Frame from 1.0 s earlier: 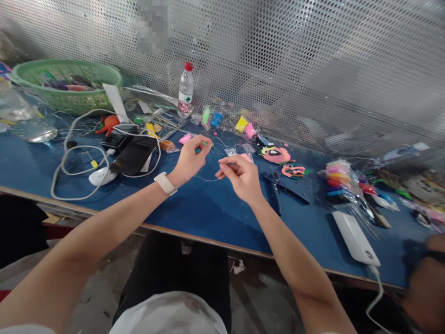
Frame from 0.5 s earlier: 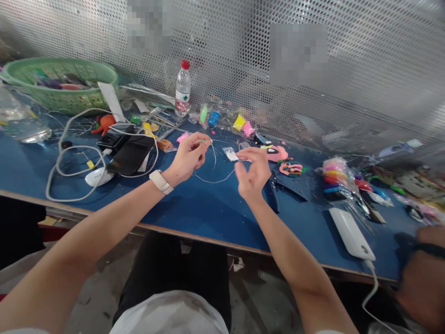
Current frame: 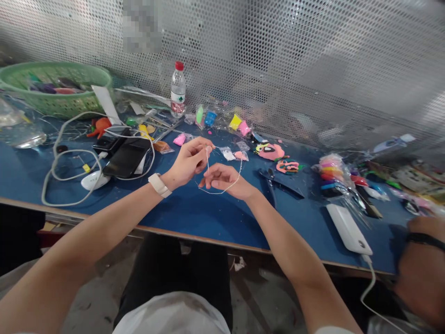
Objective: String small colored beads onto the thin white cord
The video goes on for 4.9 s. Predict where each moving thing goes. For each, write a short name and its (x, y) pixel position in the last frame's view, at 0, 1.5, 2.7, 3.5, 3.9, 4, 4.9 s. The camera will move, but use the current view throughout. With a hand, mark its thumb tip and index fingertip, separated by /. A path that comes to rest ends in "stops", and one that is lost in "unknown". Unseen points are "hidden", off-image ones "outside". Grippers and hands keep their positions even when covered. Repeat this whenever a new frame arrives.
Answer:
thin white cord loop: (222, 190) (216, 203) (221, 205) (219, 199) (224, 201) (225, 201) (209, 184)
left hand: (214, 147)/(211, 149) (221, 161)/(218, 166) (218, 164)/(221, 170) (219, 164)/(221, 168) (225, 181)/(226, 187) (227, 179)/(227, 186) (215, 152)/(217, 156)
right hand: (211, 186)/(204, 178) (217, 168)/(215, 174) (219, 171)/(229, 175) (220, 165)/(230, 171) (226, 179)/(235, 181) (227, 176)/(237, 179) (220, 164)/(214, 167)

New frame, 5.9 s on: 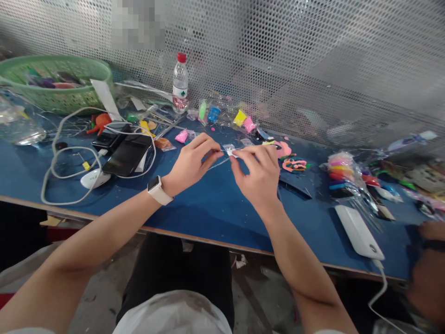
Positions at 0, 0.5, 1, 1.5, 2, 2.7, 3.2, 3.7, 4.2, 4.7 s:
thin white cord loop: (218, 164) (218, 182) (221, 198) (217, 200) (226, 197) (215, 223) (223, 215) (225, 205) (226, 197) (223, 189)
left hand: (221, 153)/(220, 155) (223, 159)/(223, 158) (224, 160)/(223, 162) (221, 153)/(218, 157) (218, 155)/(216, 161) (234, 185)/(220, 190) (224, 182)/(215, 188) (231, 163)/(218, 174) (228, 154)/(217, 164) (222, 148)/(210, 160)
right hand: (231, 157)/(227, 155) (226, 164)/(220, 162) (230, 164)/(225, 172) (224, 162)/(225, 163) (226, 165)/(226, 159) (233, 171)/(229, 175) (228, 179)/(227, 187) (233, 168)/(226, 170) (239, 154)/(239, 154) (232, 161)/(228, 155)

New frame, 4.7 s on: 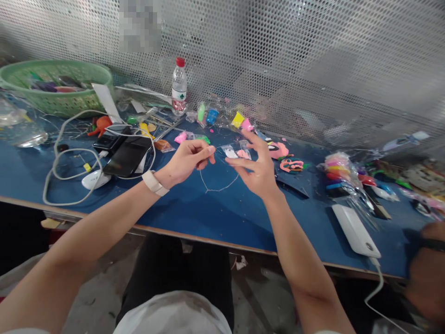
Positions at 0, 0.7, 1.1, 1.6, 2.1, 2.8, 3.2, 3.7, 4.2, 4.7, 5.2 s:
thin white cord loop: (221, 189) (229, 205) (229, 217) (226, 203) (224, 210) (221, 195) (215, 175) (215, 180) (224, 204) (216, 184) (208, 180)
left hand: (220, 149)/(208, 160) (226, 172)/(216, 179) (230, 177)/(218, 186) (233, 183)/(217, 191) (230, 175)/(218, 186) (219, 170)/(222, 179) (216, 147)/(217, 153) (220, 150)/(217, 157) (227, 168)/(224, 173) (225, 157)/(219, 160) (214, 145)/(209, 149)
right hand: (230, 161)/(226, 156) (224, 169)/(221, 163) (231, 161)/(227, 152) (225, 174)/(217, 169) (227, 162)/(231, 160) (231, 168)/(227, 158) (229, 134)/(227, 136) (223, 141)/(228, 154) (219, 161)/(228, 166) (221, 158)/(222, 164) (226, 160)/(218, 159)

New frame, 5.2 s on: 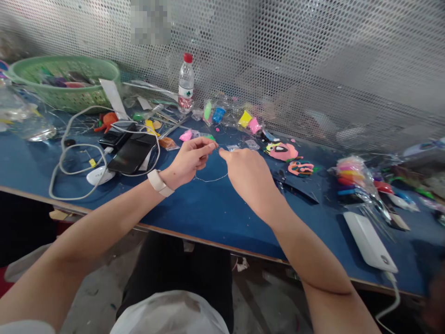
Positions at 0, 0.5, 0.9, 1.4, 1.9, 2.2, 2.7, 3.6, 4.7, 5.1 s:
thin white cord loop: (212, 180) (209, 174) (217, 163) (219, 166) (217, 177) (217, 181) (216, 179) (220, 183) (215, 172) (226, 183)
left hand: (220, 145)/(215, 148) (216, 141)/(212, 146) (214, 133)/(208, 139) (212, 136)/(206, 143) (219, 147)/(210, 150) (224, 147)/(214, 149) (223, 142)/(211, 148) (233, 158)/(221, 162) (220, 133)/(208, 143) (224, 143)/(212, 151)
right hand: (233, 161)/(224, 159) (226, 161)/(220, 162) (259, 159)/(249, 161) (238, 162)/(240, 166) (220, 156)/(216, 164) (217, 167)/(219, 162) (224, 149)/(222, 152) (231, 156)/(230, 167) (219, 139)/(220, 154) (267, 126)/(263, 137)

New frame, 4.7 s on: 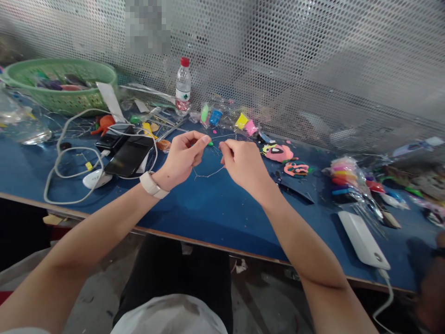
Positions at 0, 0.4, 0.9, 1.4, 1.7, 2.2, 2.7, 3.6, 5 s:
thin white cord loop: (213, 173) (224, 184) (226, 182) (225, 190) (217, 186) (213, 171) (231, 172) (215, 180) (225, 195)
left hand: (218, 136)/(205, 145) (222, 145)/(210, 153) (226, 155)/(213, 161) (232, 169)/(218, 170) (228, 159)/(216, 163) (225, 150)/(213, 155) (234, 173)/(222, 177) (221, 143)/(208, 150) (230, 162)/(218, 165)
right hand: (216, 141)/(218, 156) (263, 129)/(260, 140) (230, 151)/(226, 160) (236, 170)/(227, 171) (228, 167)/(225, 176) (227, 164)/(218, 169) (229, 154)/(223, 164) (222, 150)/(224, 156) (219, 156)/(227, 160)

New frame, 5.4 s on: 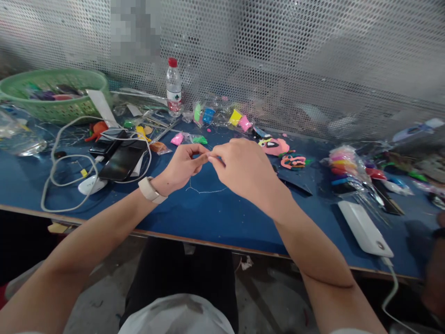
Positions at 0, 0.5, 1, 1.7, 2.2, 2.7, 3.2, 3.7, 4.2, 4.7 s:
thin white cord loop: (209, 191) (216, 189) (199, 186) (202, 174) (208, 167) (202, 174) (205, 171) (213, 178) (213, 186) (216, 183)
left hand: (220, 156)/(208, 159) (223, 159)/(213, 165) (214, 146)/(204, 154) (205, 134)/(196, 144) (202, 133)/(194, 142) (199, 127)/(190, 141) (200, 129)/(191, 141) (205, 132)/(193, 145) (210, 141)/(198, 152) (217, 152)/(206, 158)
right hand: (204, 157)/(210, 164) (212, 146)/(225, 162) (209, 162)/(206, 169) (213, 151)/(212, 139) (224, 112)/(226, 120) (206, 150)/(205, 155) (216, 143)/(223, 156) (231, 143)/(222, 145) (216, 160)/(216, 165) (229, 123)/(229, 134)

